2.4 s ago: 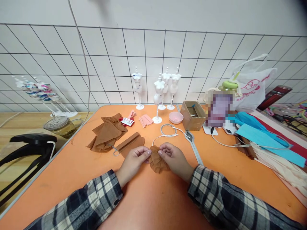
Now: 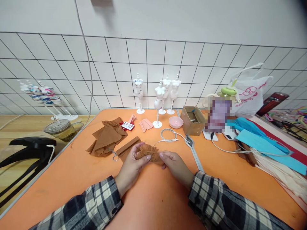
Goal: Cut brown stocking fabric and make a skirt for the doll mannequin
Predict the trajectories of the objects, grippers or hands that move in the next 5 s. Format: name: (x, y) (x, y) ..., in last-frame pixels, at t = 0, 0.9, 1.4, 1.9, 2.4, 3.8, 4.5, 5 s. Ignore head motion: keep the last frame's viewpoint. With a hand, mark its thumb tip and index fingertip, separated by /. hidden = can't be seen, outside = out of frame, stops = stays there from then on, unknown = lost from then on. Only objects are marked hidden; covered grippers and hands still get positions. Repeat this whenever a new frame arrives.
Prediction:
gathered brown fabric skirt: (150, 153) (154, 162) (152, 154) (150, 153) (158, 162) (154, 159) stops
left hand: (152, 156)/(146, 144) (155, 161)/(154, 156) (152, 156)/(155, 153) (149, 153)/(151, 150) (160, 166)/(157, 166) (149, 164)/(154, 163) (159, 165)/(154, 149) (148, 152)/(149, 155)
right hand: (160, 153)/(156, 160) (159, 157)/(157, 151) (157, 161)/(158, 147) (159, 159)/(160, 159) (161, 157)/(161, 158) (159, 164)/(158, 162) (160, 156)/(159, 151) (159, 155)/(161, 157)

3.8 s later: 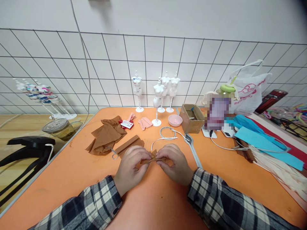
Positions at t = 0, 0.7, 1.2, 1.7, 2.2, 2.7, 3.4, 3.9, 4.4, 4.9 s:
gathered brown fabric skirt: (153, 157) (155, 158) (155, 157) (156, 160) (160, 163) (156, 157) (155, 159) (153, 154) (154, 155) (152, 157)
left hand: (148, 162)/(153, 161) (157, 163)/(153, 147) (147, 150)/(148, 153) (155, 159)/(159, 159) (161, 168)/(161, 169) (151, 161)/(152, 162) (144, 155)/(148, 146) (152, 155)/(150, 157) (154, 161)/(152, 154) (151, 161)/(152, 154)
right hand: (158, 161)/(157, 160) (158, 154)/(158, 149) (158, 153)/(160, 155) (158, 153)/(157, 153) (158, 155)/(158, 151) (160, 156)/(159, 145) (159, 160)/(156, 155) (158, 166)/(152, 157) (159, 163)/(154, 162) (160, 163)/(152, 150)

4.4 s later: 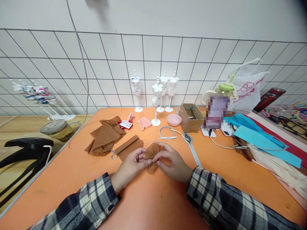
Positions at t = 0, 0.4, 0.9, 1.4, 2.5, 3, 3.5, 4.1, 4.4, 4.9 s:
gathered brown fabric skirt: (153, 155) (151, 157) (153, 154) (155, 157) (144, 135) (144, 132) (144, 130) (144, 130) (147, 131) (141, 137)
white doll mannequin: (156, 100) (156, 100) (156, 100) (157, 100) (139, 121) (141, 120) (146, 119) (147, 121) stops
left hand: (154, 161)/(151, 154) (151, 161)/(151, 154) (145, 141)/(145, 137) (155, 126)/(157, 122) (120, 115)/(122, 114) (144, 121)/(145, 116) (144, 120)/(150, 115) (144, 120)/(152, 118) (149, 124)/(154, 119) unknown
right hand: (159, 163)/(153, 162) (159, 163)/(151, 150) (161, 156)/(158, 154) (159, 158)/(157, 155) (144, 135)/(145, 132) (147, 128)/(149, 127) (148, 126)/(150, 125) (149, 124)/(151, 124) (150, 123)/(153, 122) (145, 130)/(147, 129)

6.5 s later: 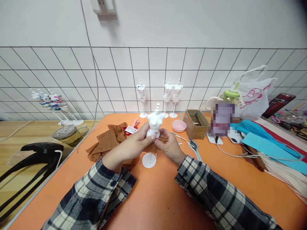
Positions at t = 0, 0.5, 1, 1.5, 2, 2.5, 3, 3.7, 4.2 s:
gathered brown fabric skirt: (153, 146) (158, 139) (154, 143) (152, 144) (150, 132) (154, 119) stops
white doll mannequin: (153, 132) (153, 131) (149, 133) (146, 131) (144, 122) (152, 112) (157, 109) stops
brown stocking fabric sheet: (130, 163) (130, 163) (130, 163) (130, 163) (130, 163) (128, 161) (125, 161) (145, 173) (144, 162)
left hand: (157, 135)/(160, 126) (157, 141)/(159, 132) (152, 138)/(153, 133) (148, 137)/(148, 130) (146, 128)/(146, 122) (123, 170)/(127, 157) (126, 149)/(124, 153) (126, 149)/(122, 153) (120, 164)/(115, 166)
right hand: (153, 139)/(155, 135) (154, 139)/(155, 134) (154, 139)/(153, 132) (156, 138)/(156, 141) (142, 162)/(142, 149) (149, 142)/(150, 135) (154, 139)/(153, 131) (154, 157)/(147, 151) (136, 193)/(132, 170)

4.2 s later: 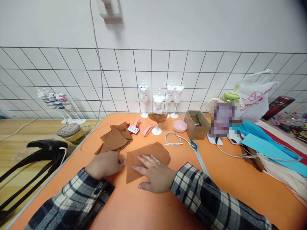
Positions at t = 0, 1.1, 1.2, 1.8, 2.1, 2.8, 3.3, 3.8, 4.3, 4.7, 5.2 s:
brown stocking fabric sheet: (147, 160) (145, 169) (145, 169) (147, 165) (149, 166) (145, 168) (142, 166) (140, 158) (142, 165) (143, 163) (145, 171)
small metal scissors: (122, 162) (150, 148) (153, 147) (155, 148) (157, 145) (158, 144) (164, 152) (164, 161) (162, 164) (162, 173) (162, 186)
left hand: (122, 162)/(117, 164) (145, 152)/(143, 156) (148, 155)/(146, 155) (136, 167)/(131, 167) (151, 184)/(148, 172) (145, 160)/(137, 160) (139, 163)/(144, 161) (136, 150)/(142, 151) (140, 162)/(146, 160) (140, 157)/(146, 151) (145, 165)/(149, 152)
right hand: (139, 190)/(134, 167) (146, 151)/(144, 148) (146, 151)/(144, 149) (149, 149)/(149, 155) (152, 146)/(151, 151) (153, 144)/(150, 148) (160, 165)/(159, 157) (170, 180)/(160, 162) (162, 170)/(159, 174) (163, 182)/(159, 188) (163, 198)/(161, 203)

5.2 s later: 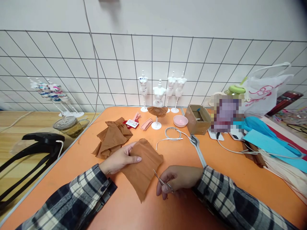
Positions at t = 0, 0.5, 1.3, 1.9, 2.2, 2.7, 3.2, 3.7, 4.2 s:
brown stocking fabric sheet: (143, 166) (143, 165) (143, 165) (141, 171) (136, 169) (137, 167) (140, 172) (141, 162) (144, 158)
small metal scissors: (161, 181) (160, 180) (159, 181) (159, 183) (159, 183) (164, 167) (165, 153) (161, 177) (160, 180)
left hand: (143, 159)/(148, 147) (143, 161)/(148, 147) (137, 173)/(146, 164) (143, 164)/(147, 163) (142, 156)/(144, 157) (143, 155)/(142, 160) (141, 159)/(145, 159) (141, 152)/(144, 151) (138, 164)/(147, 146)
right hand: (161, 193)/(159, 197) (160, 193)/(160, 198) (160, 198)/(161, 196) (158, 195)/(159, 198) (159, 195)/(158, 199) (169, 165)/(152, 173) (163, 157)/(156, 159) (163, 188)/(162, 194) (160, 195)/(161, 196)

